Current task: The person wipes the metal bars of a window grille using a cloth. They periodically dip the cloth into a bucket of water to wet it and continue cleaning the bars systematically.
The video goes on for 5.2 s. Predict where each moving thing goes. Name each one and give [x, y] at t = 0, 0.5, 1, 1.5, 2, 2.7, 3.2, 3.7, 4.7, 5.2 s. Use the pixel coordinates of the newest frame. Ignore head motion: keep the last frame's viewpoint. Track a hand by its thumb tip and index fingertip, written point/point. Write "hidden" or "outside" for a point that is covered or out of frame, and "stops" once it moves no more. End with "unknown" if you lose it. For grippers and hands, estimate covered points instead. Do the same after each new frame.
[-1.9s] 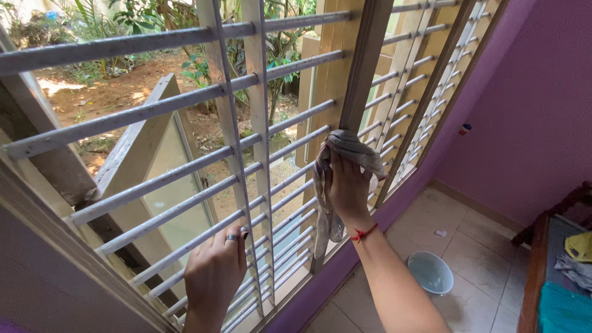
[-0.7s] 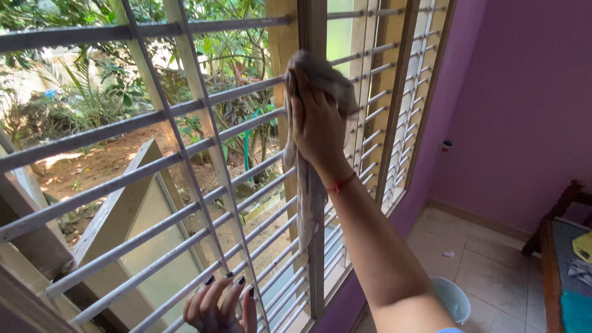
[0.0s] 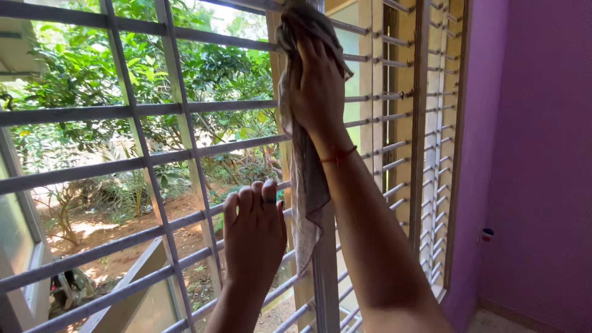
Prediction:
grey cleaning cloth: [303, 111] [303, 95] [300, 53] [304, 75] [316, 175] [316, 146] [319, 299] [318, 274] [337, 141] [294, 99]
left hand: [279, 206]/[268, 182] [284, 203]/[269, 176] [288, 211]/[275, 181] [287, 202]/[270, 176] [293, 198]/[279, 171] [289, 200]/[284, 164] [282, 198]/[277, 163] [285, 186]/[279, 158] [271, 187]/[259, 181] [279, 185]/[275, 187]
right hand: [297, 52]/[292, 22] [279, 26]/outside outside outside [311, 183]/[312, 162] [317, 116]/[326, 84] [320, 302]/[322, 279] [308, 286]/[321, 256] [329, 109]/[319, 87] [289, 1]/outside

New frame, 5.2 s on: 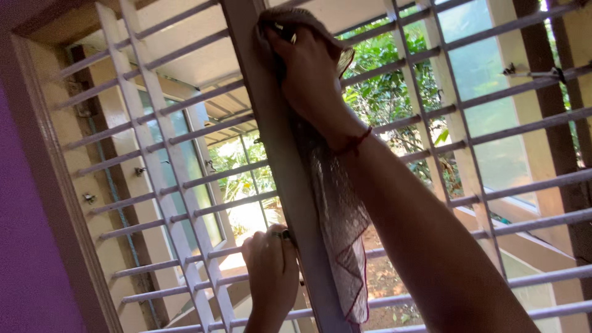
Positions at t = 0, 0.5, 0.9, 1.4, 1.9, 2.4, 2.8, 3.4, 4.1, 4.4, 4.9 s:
grey cleaning cloth: [319, 148] [336, 184] [356, 225] [349, 250] [353, 277] [361, 274] [351, 247] [357, 246] outside outside outside
left hand: [285, 238]/[289, 238] [290, 246]/[295, 246] [276, 234]/[279, 228] [278, 233]/[282, 233] [276, 236]/[279, 232] [279, 236]/[283, 231] [274, 237]/[278, 232] [271, 241]/[274, 234] [298, 326]/[289, 294] outside/[285, 326] outside/[290, 315]

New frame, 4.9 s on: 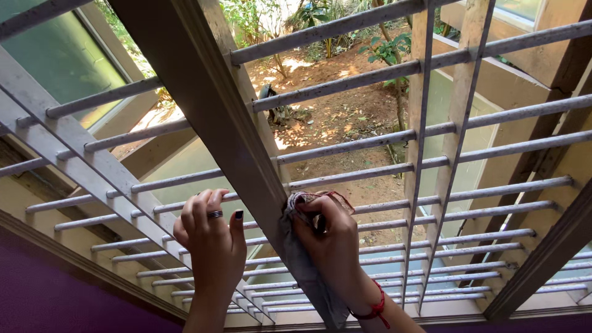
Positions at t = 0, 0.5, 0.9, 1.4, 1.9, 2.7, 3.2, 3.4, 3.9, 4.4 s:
grey cleaning cloth: [303, 236] [301, 243] [257, 155] [296, 178] [303, 180] [319, 231] [299, 227] [311, 247] [308, 241] [301, 245]
left hand: [240, 214]/[224, 193] [241, 215]/[220, 194] [246, 216]/[221, 195] [244, 216]/[220, 193] [244, 212]/[223, 191] [239, 211]/[225, 192] [230, 213]/[225, 189] stops
right hand: [294, 213]/[303, 204] [293, 232]/[300, 221] [218, 73]/[224, 55] [267, 188]/[268, 166] [269, 196]/[270, 166] [304, 250]/[301, 226] [296, 218]/[304, 209] [304, 234]/[312, 227] [298, 228]/[307, 219] [299, 223]/[305, 215]

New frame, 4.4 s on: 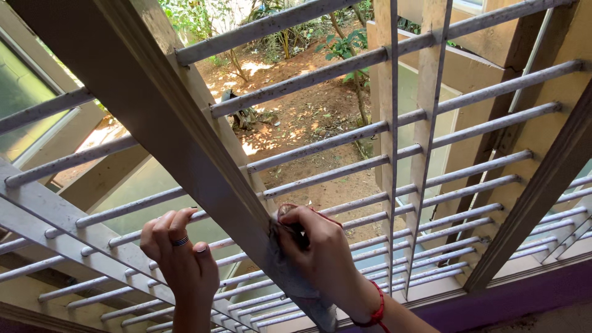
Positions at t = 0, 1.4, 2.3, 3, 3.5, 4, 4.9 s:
grey cleaning cloth: [289, 259] [280, 216] [315, 279] [320, 261] [328, 259] [330, 261] [289, 268]
left hand: [202, 239]/[195, 211] [205, 229]/[195, 212] [214, 244]/[178, 222] [213, 242]/[180, 207] [212, 237]/[172, 216] [207, 235]/[170, 220] [235, 237]/[227, 217]
right hand: [283, 236]/[288, 226] [267, 207]/[275, 200] [303, 276]/[309, 268] [300, 281]/[293, 262] [305, 277]/[294, 259] [304, 270]/[302, 261] [284, 253]/[292, 232]

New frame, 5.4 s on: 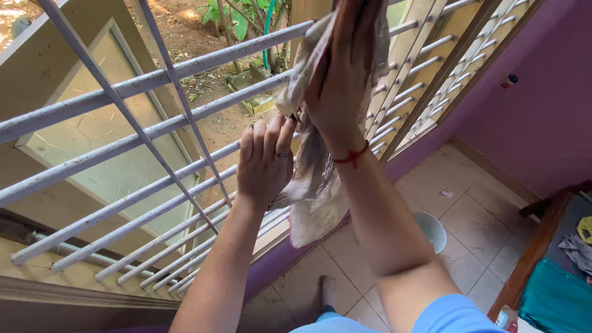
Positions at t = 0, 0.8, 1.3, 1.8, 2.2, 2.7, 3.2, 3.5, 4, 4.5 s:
grey cleaning cloth: [314, 130] [325, 159] [329, 142] [312, 193] [314, 207] [323, 165] [315, 209] [355, 235] [310, 150] [319, 179]
left hand: [285, 142]/[287, 115] [292, 144]/[294, 124] [293, 142]/[295, 124] [304, 219]/[292, 206] [288, 219]/[287, 214] [304, 179]/[301, 168] [327, 215]/[324, 203] [337, 223]/[334, 216] [284, 187]/[279, 172] [292, 175]/[284, 164]
right hand: [318, 65]/[352, 25] [319, 146]/[335, 125] [325, 127]/[342, 103] [299, 181]/[308, 156] [325, 169]/[302, 168] [327, 158]/[332, 136] [331, 205]/[325, 188] [354, 233]/[341, 219] [314, 165]/[325, 143] [310, 177]/[328, 164]

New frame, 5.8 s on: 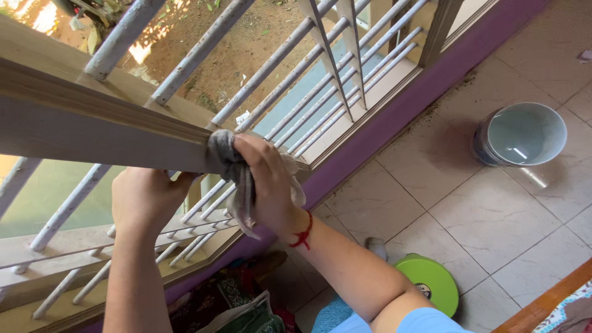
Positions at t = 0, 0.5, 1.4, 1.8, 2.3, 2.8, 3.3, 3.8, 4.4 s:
grey cleaning cloth: [240, 171] [291, 153] [273, 158] [215, 193] [216, 105] [294, 183] [303, 177] [312, 168] [309, 174]
left hand: [198, 169]/[187, 158] [199, 173]/[188, 161] [197, 184]/[185, 167] [197, 184]/[185, 169] [192, 180]/[177, 169] [189, 169]/[179, 165] [200, 164]/[168, 158] [190, 168]/[171, 162] [179, 169]/[172, 164]
right hand: [230, 173]/[238, 149] [246, 175]/[247, 151] [239, 174]/[229, 151] [217, 172]/[208, 148] [130, 149]/[98, 103] [270, 175]/[264, 157] [288, 175]/[286, 156] [301, 173]/[300, 157] [296, 177]/[300, 162]

